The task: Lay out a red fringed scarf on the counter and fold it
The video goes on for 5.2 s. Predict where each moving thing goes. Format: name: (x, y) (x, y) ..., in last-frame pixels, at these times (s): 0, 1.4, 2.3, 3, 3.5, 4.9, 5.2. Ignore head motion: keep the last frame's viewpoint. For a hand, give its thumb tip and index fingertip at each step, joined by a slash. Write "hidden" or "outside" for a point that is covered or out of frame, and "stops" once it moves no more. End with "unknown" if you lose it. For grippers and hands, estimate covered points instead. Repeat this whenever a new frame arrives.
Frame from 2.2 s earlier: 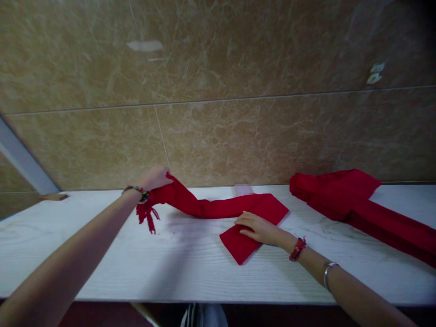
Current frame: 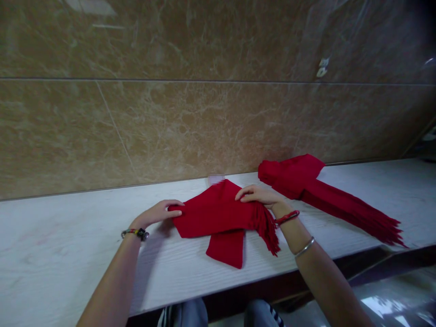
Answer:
red fringed scarf: (219, 218) (212, 218) (191, 232) (197, 221) (200, 229) (214, 222) (213, 222)
left hand: (183, 212)/(186, 208) (176, 209)/(174, 196) (160, 231)/(163, 227) (189, 207)/(191, 209) (203, 218)/(204, 214) (199, 219)/(198, 213) (194, 214)/(196, 211)
right hand: (241, 202)/(235, 203) (248, 210)/(243, 206) (216, 217)/(205, 218) (223, 210)/(220, 214) (210, 203)/(207, 206) (265, 224)/(257, 215) (231, 221)/(230, 216)

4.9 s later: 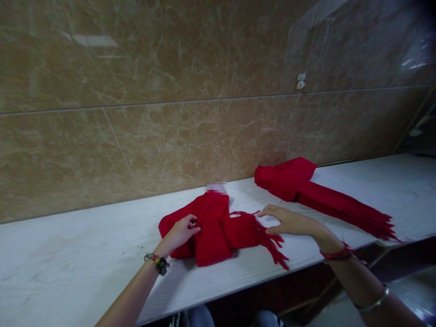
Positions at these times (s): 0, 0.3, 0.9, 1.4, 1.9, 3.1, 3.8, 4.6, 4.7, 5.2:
red fringed scarf: (214, 229) (213, 229) (223, 235) (223, 233) (230, 228) (226, 225) (219, 229) stops
left hand: (200, 227)/(199, 221) (195, 222)/(196, 219) (183, 216)/(180, 215) (184, 219)/(183, 213) (196, 204)/(193, 199) (193, 190)/(193, 191) (193, 209)/(191, 204) (185, 212)/(183, 211) (184, 214)/(181, 212) (184, 215)/(183, 217)
right hand: (262, 227)/(255, 219) (230, 227)/(229, 222) (225, 211)/(222, 201) (220, 196)/(219, 194) (243, 192)/(243, 192) (243, 190)/(240, 184) (186, 204)/(188, 205) (189, 203)/(185, 194) (188, 204)/(184, 193) (192, 209)/(186, 196)

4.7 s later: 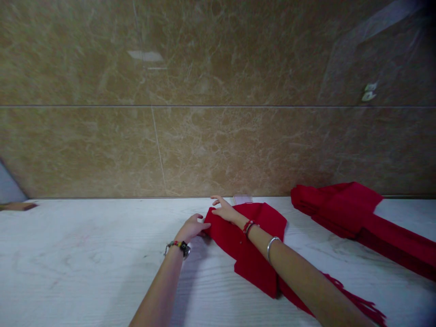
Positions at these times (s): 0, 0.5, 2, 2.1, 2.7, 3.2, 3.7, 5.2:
left hand: (210, 223)/(206, 220) (210, 225)/(208, 226) (207, 215)/(207, 219) unknown
right hand: (214, 212)/(211, 199) (219, 220)/(213, 203) (223, 212)/(217, 195) (223, 211)/(219, 196) (222, 221)/(216, 204) (214, 211)/(209, 202) (214, 212)/(208, 201) (234, 236)/(228, 221)

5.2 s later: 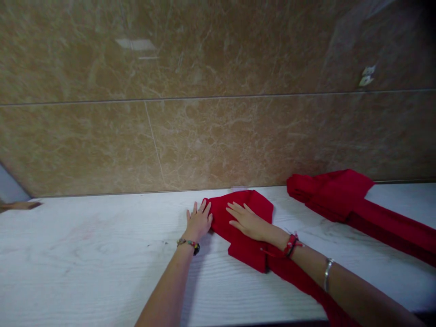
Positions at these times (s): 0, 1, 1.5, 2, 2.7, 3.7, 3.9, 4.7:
red fringed scarf: (245, 236) (249, 227) (251, 226) (238, 236) (209, 232) (207, 237) (208, 237) (211, 236)
left hand: (212, 215)/(212, 203) (240, 234)/(238, 221) (235, 218)/(237, 214) (219, 233)/(218, 227) (195, 220)/(200, 216) (190, 236)/(198, 220) (190, 239)/(198, 225) (207, 227)/(206, 223)
right hand: (231, 225)/(225, 211) (278, 227)/(269, 214) (286, 256)/(268, 240) (283, 250)/(266, 238) (254, 198)/(248, 191) (216, 208)/(213, 201) (213, 194)/(215, 191) (220, 200)/(216, 193)

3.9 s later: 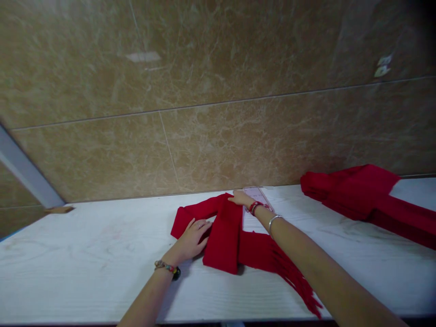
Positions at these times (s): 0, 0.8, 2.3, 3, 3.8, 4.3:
red fringed scarf: (225, 236) (228, 235) (232, 231) stops
left hand: (208, 238)/(214, 224) (224, 226)/(222, 223) (232, 243)/(229, 225) (186, 227)/(186, 215) (209, 240)/(213, 225) (203, 231)/(202, 214)
right hand: (227, 195)/(228, 192) (234, 200)/(229, 194) (239, 217)/(235, 205) (246, 248)/(240, 226) (245, 257)/(237, 232) (245, 235)/(241, 213)

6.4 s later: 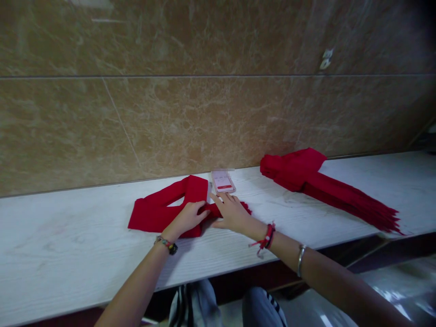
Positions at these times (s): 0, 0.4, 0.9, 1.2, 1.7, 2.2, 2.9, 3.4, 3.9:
red fringed scarf: (184, 205) (185, 205) (189, 206) (189, 205) (190, 206) (190, 206) (190, 206) (190, 206) (195, 216)
left hand: (209, 211)/(210, 212) (213, 216)/(213, 214) (215, 225)/(222, 217) (215, 231)/(222, 214) (215, 232)/(221, 214) (216, 232)/(223, 215) (216, 232)/(223, 215) (210, 232)/(215, 214) (142, 210)/(140, 216)
right hand: (215, 220)/(212, 194) (249, 202)/(240, 201) (251, 223)/(242, 222) (239, 231)/(235, 235) (242, 224)/(238, 227) (272, 220)/(268, 223) (252, 218)/(249, 222) (254, 220)/(252, 228) (188, 187)/(188, 186)

